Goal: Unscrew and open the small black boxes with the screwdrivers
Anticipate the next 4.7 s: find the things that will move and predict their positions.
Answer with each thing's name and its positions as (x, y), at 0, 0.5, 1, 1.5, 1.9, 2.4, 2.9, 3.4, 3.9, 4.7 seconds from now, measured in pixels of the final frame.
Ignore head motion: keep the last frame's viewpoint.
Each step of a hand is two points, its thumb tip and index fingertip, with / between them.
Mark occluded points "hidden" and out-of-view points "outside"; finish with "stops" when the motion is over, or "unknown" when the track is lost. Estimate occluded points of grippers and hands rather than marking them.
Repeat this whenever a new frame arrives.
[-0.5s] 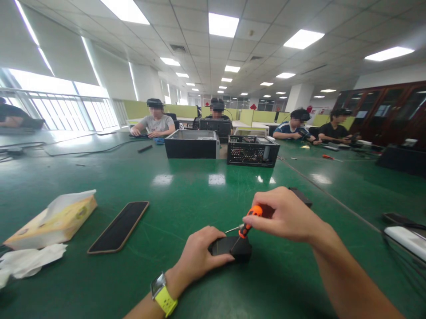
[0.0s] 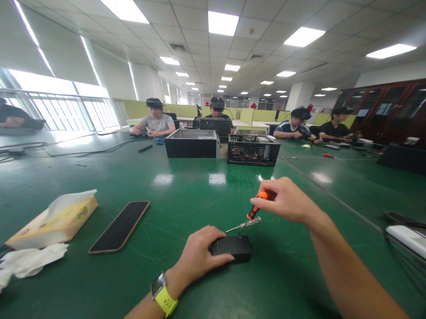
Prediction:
right hand: (253, 201)/(266, 205) (254, 202)/(266, 206) (254, 206)/(254, 204) (255, 208)/(246, 196) (254, 208)/(249, 197) (255, 210)/(247, 197) (255, 209)/(248, 198) (252, 210)/(245, 195) stops

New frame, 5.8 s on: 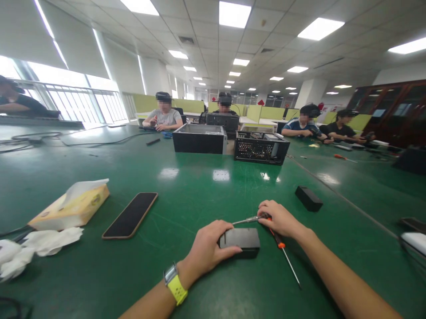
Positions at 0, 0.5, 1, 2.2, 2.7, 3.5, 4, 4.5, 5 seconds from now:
small clear-handled screwdriver: (250, 220) (276, 220) (277, 222) (279, 208) (251, 241) (353, 204) (351, 205) stops
small black box: (239, 242) (239, 244) (239, 246) (238, 245) (241, 244) (336, 204) stops
left hand: (243, 254)/(235, 234) (241, 255)/(233, 236) (240, 255)/(233, 238) (239, 252)/(232, 234) (243, 260)/(234, 237) (227, 231)/(227, 225) (228, 232)/(228, 227) (228, 235)/(228, 231) (228, 236)/(228, 234)
right hand: (260, 221)/(257, 219) (280, 214)/(282, 215) (285, 222)/(287, 222) (276, 216)/(279, 221) (251, 262)/(245, 239) (333, 205)/(346, 213) unknown

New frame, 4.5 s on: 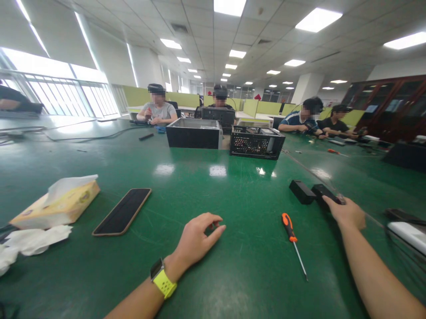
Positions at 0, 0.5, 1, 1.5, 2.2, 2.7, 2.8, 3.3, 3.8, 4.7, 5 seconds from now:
orange and black screwdriver: (292, 236) (292, 236) (292, 236) (292, 236) (292, 236) (292, 236) (289, 240) (258, 214) (250, 215) hidden hidden
small clear-handled screwdriver: (340, 198) (340, 198) (336, 189) (258, 215) stops
small black box: (302, 191) (302, 191) (302, 191) (302, 191) (255, 210) (231, 240) stops
left hand: (223, 227)/(223, 224) (222, 229)/(223, 227) (223, 229)/(224, 227) (228, 240)/(230, 218) (232, 244)/(230, 210) (233, 250)/(231, 233) stops
right hand: (324, 194)/(339, 200) (324, 194)/(337, 197) (323, 188)/(334, 189) (270, 209)/(264, 201) (266, 215)/(262, 199) (281, 217)/(280, 210) (282, 222)/(280, 216) (276, 201)/(274, 195) (280, 201)/(279, 192) (260, 192)/(254, 186) (263, 196)/(259, 192)

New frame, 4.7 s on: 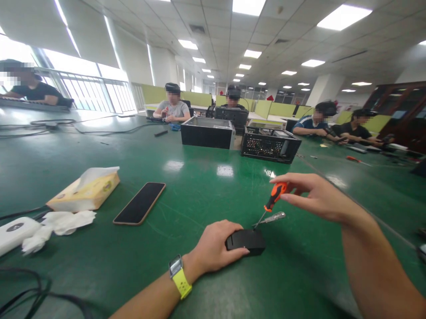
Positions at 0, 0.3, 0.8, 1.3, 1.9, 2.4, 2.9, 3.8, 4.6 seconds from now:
orange and black screwdriver: (270, 204) (274, 207) (277, 211) (275, 210) (277, 211) (271, 206) (278, 210) (276, 206) (272, 221)
left hand: (249, 253)/(245, 236) (248, 252)/(245, 235) (248, 252)/(245, 235) (248, 253)/(243, 235) (249, 254)/(235, 237) stops
right hand: (279, 196)/(273, 189) (283, 200)/(277, 196) (280, 201)/(276, 196) (275, 200)/(273, 195) (277, 192)/(275, 193) (280, 198)/(272, 186) (278, 200)/(277, 198) (278, 199)/(273, 193) (271, 205)/(272, 206)

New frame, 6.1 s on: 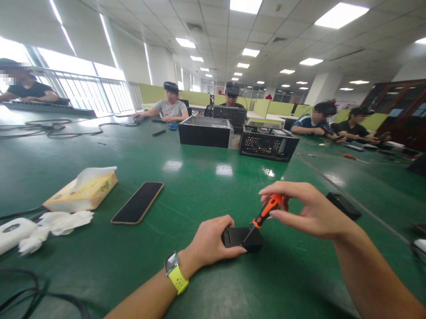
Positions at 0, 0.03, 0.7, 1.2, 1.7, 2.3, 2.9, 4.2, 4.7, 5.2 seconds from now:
left hand: (244, 252)/(232, 234) (244, 252)/(231, 234) (243, 247)/(231, 230) stops
right hand: (271, 213)/(261, 199) (270, 213)/(262, 200) (267, 209)/(259, 194) (271, 204)/(262, 194) (273, 206)/(261, 198) (271, 204)/(261, 193) (273, 206)/(262, 199) (268, 205)/(264, 201) (277, 209)/(269, 205) (267, 203)/(261, 201)

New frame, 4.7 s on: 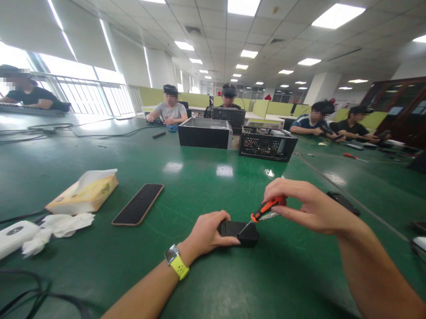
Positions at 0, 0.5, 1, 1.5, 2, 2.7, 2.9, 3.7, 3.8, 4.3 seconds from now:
right hand: (273, 208)/(266, 204) (264, 203)/(258, 201) (271, 210)/(263, 201) (264, 207)/(263, 202) (269, 210)/(263, 202) (266, 208)/(269, 203) (259, 211)/(278, 210) (271, 210)/(267, 204) (266, 212)/(268, 206) (273, 209)/(269, 206)

